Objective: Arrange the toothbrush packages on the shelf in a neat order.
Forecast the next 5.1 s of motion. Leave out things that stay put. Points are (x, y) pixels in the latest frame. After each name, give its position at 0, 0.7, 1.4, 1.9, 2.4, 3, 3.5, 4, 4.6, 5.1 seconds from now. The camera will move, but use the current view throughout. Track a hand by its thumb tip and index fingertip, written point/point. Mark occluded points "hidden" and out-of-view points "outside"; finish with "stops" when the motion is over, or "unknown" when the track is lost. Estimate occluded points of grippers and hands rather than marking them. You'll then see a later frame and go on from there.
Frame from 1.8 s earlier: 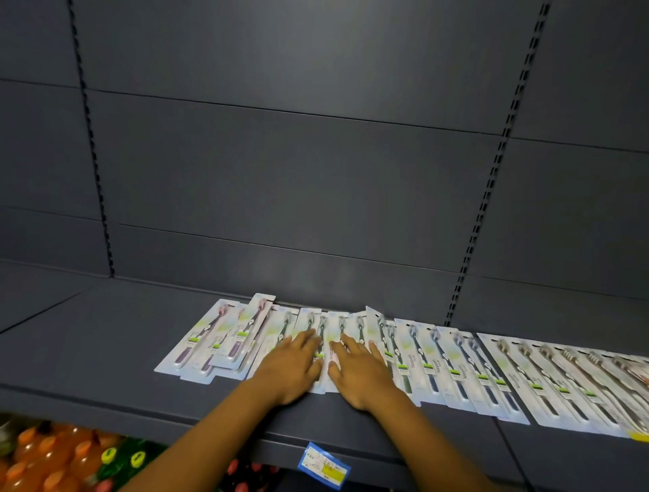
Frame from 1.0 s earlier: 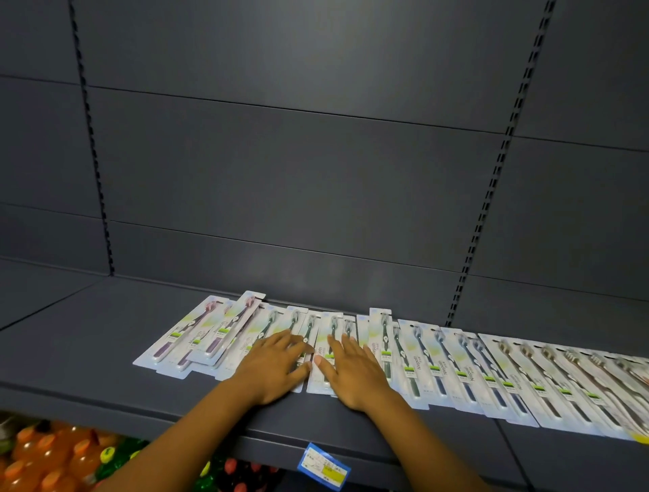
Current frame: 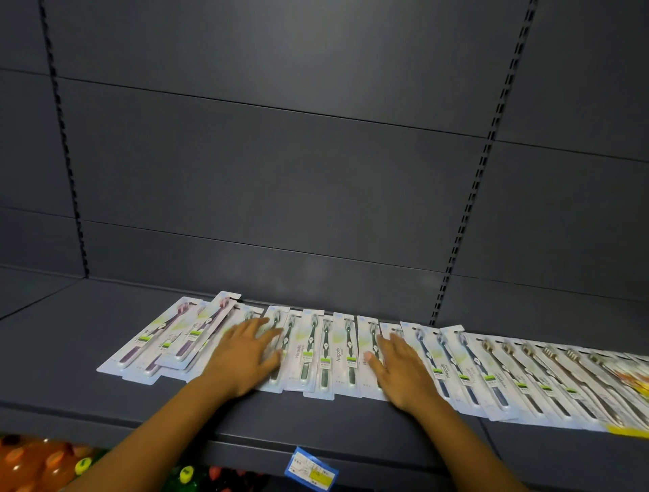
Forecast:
green toothbrush package: (231, 342) (241, 344) (221, 343) (222, 341) (222, 341) (236, 338) (244, 337) (241, 336) (227, 334) (230, 334)
green toothbrush package: (267, 345) (271, 346) (255, 342) (265, 338) (264, 337) (263, 338) (270, 339) (268, 337) (255, 337) (258, 338)
left hand: (280, 349)/(281, 323) (267, 350)/(267, 330) (281, 355)/(292, 338) (298, 354)/(295, 337) (297, 351)/(299, 334) (256, 347)/(257, 330) (269, 350)/(270, 331) (272, 352)/(279, 334) (268, 348)/(270, 332) (273, 352)/(276, 333)
right hand: (368, 351)/(378, 332) (364, 363)/(363, 343) (331, 364)/(328, 341) (323, 356)/(322, 336) (323, 352)/(325, 332) (349, 356)/(355, 339) (351, 356)/(357, 340) (342, 362)/(336, 346) (336, 365)/(331, 342) (338, 366)/(328, 345)

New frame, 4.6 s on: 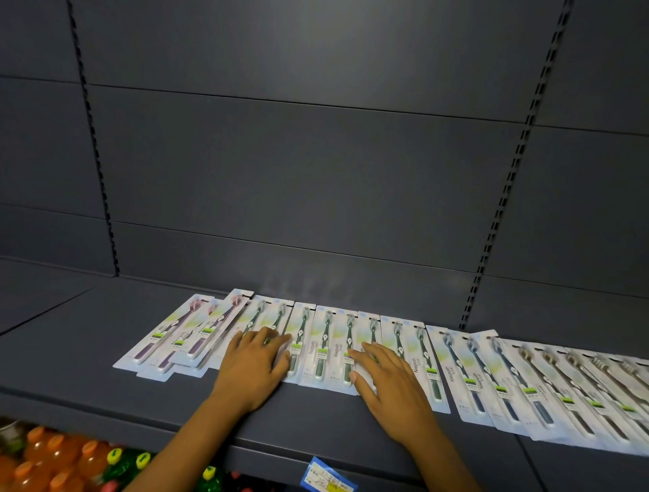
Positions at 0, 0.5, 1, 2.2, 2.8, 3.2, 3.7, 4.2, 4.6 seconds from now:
green toothbrush package: (243, 335) (246, 335) (248, 337) (280, 340) stops
green toothbrush package: (271, 339) (274, 340) (273, 341) (301, 344) stops
green toothbrush package: (403, 359) (404, 361) (406, 363) (437, 368) stops
green toothbrush package: (430, 366) (430, 366) (433, 367) (433, 366) (407, 362) stops
blue toothbrush package: (467, 375) (467, 375) (467, 375) (472, 378) (451, 372) (447, 372) (439, 370) stops
blue toothbrush package: (497, 382) (497, 382) (497, 382) (501, 384) (487, 381) (481, 379) (471, 376) stops
blue toothbrush package: hidden hidden hidden hidden (505, 385) (492, 382) (495, 381) (488, 378) (489, 379)
blue toothbrush package: (524, 383) (524, 383) (524, 383) hidden (546, 391) (534, 388) (533, 387) (523, 384) (523, 384)
left hand: (285, 350)/(289, 333) (290, 354)/(294, 335) (282, 349)/(280, 330) (480, 389)/(476, 361) (503, 400)/(492, 374) (501, 398)/(485, 371) (489, 394)/(481, 369) (477, 398)/(471, 368) (478, 397)/(470, 367)
right hand: (356, 371)/(351, 345) (358, 372)/(348, 348) (396, 379)/(402, 349) (512, 394)/(512, 367) (504, 397)/(491, 371) (490, 395)/(481, 369) (490, 392)/(482, 366) (488, 390)/(483, 364) (500, 392)/(493, 366)

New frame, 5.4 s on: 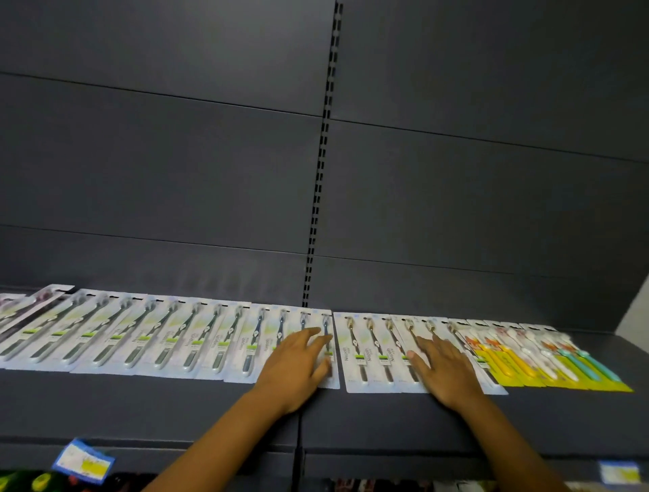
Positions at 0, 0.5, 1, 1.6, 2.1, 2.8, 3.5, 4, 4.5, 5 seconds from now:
blue toothbrush package: (253, 344) (253, 344) (248, 346) (187, 345) (136, 344) (106, 342) (97, 339) (90, 339) stops
blue toothbrush package: (277, 346) (277, 346) (272, 346) (213, 346) (165, 345) (136, 343) (125, 341) (119, 341) stops
blue toothbrush package: (301, 347) (308, 347) (301, 349) (240, 348) (190, 347) (161, 345) (151, 342) stops
blue toothbrush package: (327, 349) (332, 348) (325, 350) (265, 349) (217, 348) (189, 346) (179, 342) stops
brown toothbrush package: (359, 353) (355, 351) (341, 351) (290, 351) (248, 348) (228, 349) (217, 343) (214, 345) (206, 345) (206, 347)
brown toothbrush package: (382, 354) (382, 352) (367, 352) (316, 351) (274, 348) (253, 349) (244, 343) (242, 344) (237, 343) (236, 343)
brown toothbrush package: (406, 354) (405, 354) (389, 352) (339, 351) (304, 350) (280, 349) (268, 343) (267, 343) stops
yellow-edged toothbrush package: (427, 355) (430, 355) (415, 354) (362, 352) (328, 351) (301, 353) (290, 350) (290, 349) (287, 349) (283, 345)
yellow-edged toothbrush package: (451, 356) (453, 356) (440, 354) (389, 353) (355, 351) (328, 353) (317, 349) stops
brown toothbrush package: (478, 358) (480, 357) (467, 355) (414, 353) (379, 351) (345, 352) (335, 347) stops
left hand: (328, 354)/(331, 330) (406, 367)/(398, 340) (385, 370)/(379, 344) (328, 369)/(327, 344) (282, 367)/(287, 343) (260, 369)/(268, 346) (253, 362)/(257, 342) (278, 369)/(283, 347) (275, 367)/(282, 344) (275, 363)/(281, 342)
right hand: (412, 351)/(419, 334) (443, 358)/(445, 339) (425, 359)/(433, 336) (373, 359)/(386, 334) (337, 358)/(349, 337) (313, 364)/(322, 341) (299, 353)/(311, 332) (301, 357)/(307, 335) (299, 353)/(305, 332) (308, 353)/(313, 332)

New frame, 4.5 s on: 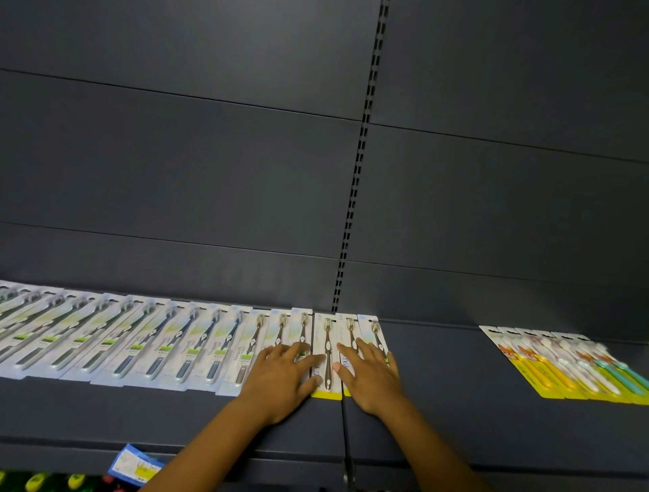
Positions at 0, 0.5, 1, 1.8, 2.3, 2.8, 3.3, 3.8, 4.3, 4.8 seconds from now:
blue toothbrush package: (140, 344) (140, 344) (140, 344) (140, 344) (137, 345) (94, 339) (113, 343) (83, 342) hidden hidden
blue toothbrush package: (167, 346) (167, 346) (167, 346) (167, 346) (168, 346) (143, 343) (190, 344) (211, 345) stops
blue toothbrush package: (196, 348) (196, 348) (196, 348) (196, 348) (195, 347) (170, 345) (215, 347) (234, 348) stops
blue toothbrush package: (222, 349) (222, 349) (222, 349) (223, 349) (228, 344) (200, 345) (231, 342) (244, 344) stops
brown toothbrush package: (248, 351) (248, 352) (250, 351) (252, 349) (257, 346) (232, 342) (255, 345) stops
brown toothbrush package: (277, 349) (276, 349) (276, 349) (278, 349) (281, 348) (258, 349) (279, 348) stops
brown toothbrush package: (302, 348) (301, 347) (303, 348) (303, 349) (304, 348) (283, 347) (302, 349) stops
yellow-edged toothbrush package: (328, 356) (324, 352) (325, 353) (328, 354) (328, 355) (306, 349) (322, 353) stops
yellow-edged toothbrush package: (356, 355) (355, 355) (351, 354) (355, 356) (353, 355) (332, 353) (351, 355) stops
brown toothbrush package: (382, 354) (381, 355) (376, 355) (382, 359) (379, 358) (351, 360) (322, 361) hidden hidden hidden
left hand: (319, 374)/(321, 350) (319, 371)/(319, 348) (320, 371)/(320, 350) (281, 368)/(279, 337) (282, 361)/(279, 333) (208, 355)/(216, 332) (65, 340)/(77, 316) outside outside outside
right hand: (338, 360)/(341, 338) (347, 360)/(349, 338) (342, 360)/(343, 337) (350, 364)/(354, 340) (345, 359)/(346, 337) (306, 350)/(318, 329) (156, 347)/(187, 317) (54, 344)/(96, 314) outside outside

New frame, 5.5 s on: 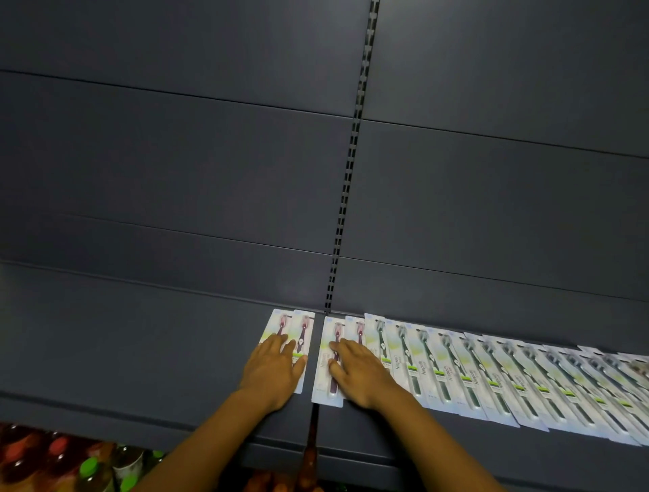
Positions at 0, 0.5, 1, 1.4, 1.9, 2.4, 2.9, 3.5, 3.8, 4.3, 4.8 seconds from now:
pink toothbrush package: (272, 345) (288, 339) (287, 341) stops
pink toothbrush package: (298, 350) (313, 345) (313, 347) stops
green toothbrush package: hidden hidden hidden hidden hidden (467, 374) (465, 368) (455, 366) (450, 366) (439, 367) (439, 367)
green toothbrush package: hidden hidden hidden hidden hidden (474, 377) (460, 372) (456, 369) (456, 369) (452, 369) (439, 369)
green toothbrush package: hidden hidden hidden hidden hidden hidden (520, 378) (519, 376) (519, 376) (494, 374) (459, 372)
green toothbrush package: hidden hidden hidden hidden hidden hidden (513, 381) (509, 379) (505, 378) (500, 377) (485, 375)
green toothbrush package: hidden hidden hidden hidden hidden hidden hidden (534, 387) (532, 385) (524, 381) (513, 378)
blue toothbrush package: (637, 403) (637, 403) (637, 403) (637, 403) (637, 403) (637, 403) (637, 403) (637, 403) (637, 403) (637, 403) outside
left hand: (303, 352)/(292, 333) (327, 346)/(312, 324) (317, 354)/(319, 333) (361, 361)/(364, 336) (373, 370)/(372, 350) (446, 384)/(444, 355) (486, 389)/(476, 362) (504, 385)/(491, 361) (508, 384)/(488, 361) (546, 381)/(521, 355) (644, 412)/(589, 375)
right hand: (331, 358)/(333, 339) (330, 343)/(331, 328) (332, 357)/(335, 335) (384, 352)/(392, 333) (393, 355)/(401, 339) (473, 368)/(476, 349) (498, 374)/(492, 357) (546, 382)/(530, 363) (537, 384)/(529, 362) (556, 373)/(545, 351) (638, 394)/(593, 367)

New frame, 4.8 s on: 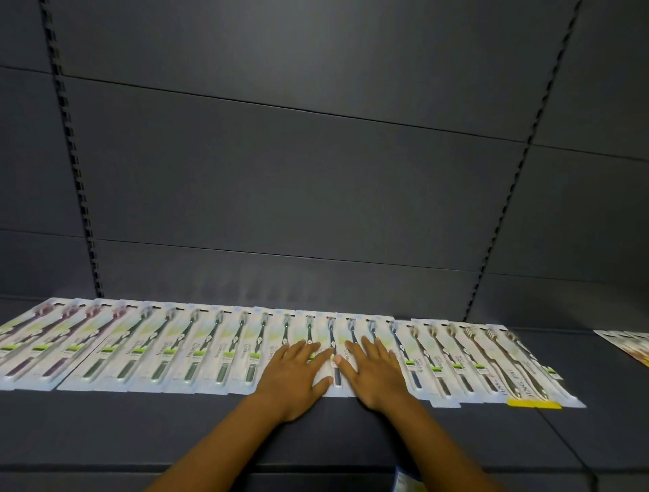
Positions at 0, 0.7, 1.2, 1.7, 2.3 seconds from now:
blue toothbrush package: (335, 355) (341, 355) (349, 355) stops
blue toothbrush package: (358, 356) (361, 356) (360, 355) (387, 357) (387, 357)
blue toothbrush package: (382, 358) (389, 357) (386, 357) (411, 357) (411, 357)
left hand: (334, 375)/(330, 343) (385, 377)/(376, 344) (396, 368)/(385, 339) (469, 384)/(457, 354) (470, 383)/(458, 351)
right hand: (342, 357)/(349, 335) (394, 358)/(399, 338) (424, 344)/(425, 327) (483, 366)/(485, 350) (502, 367)/(506, 352)

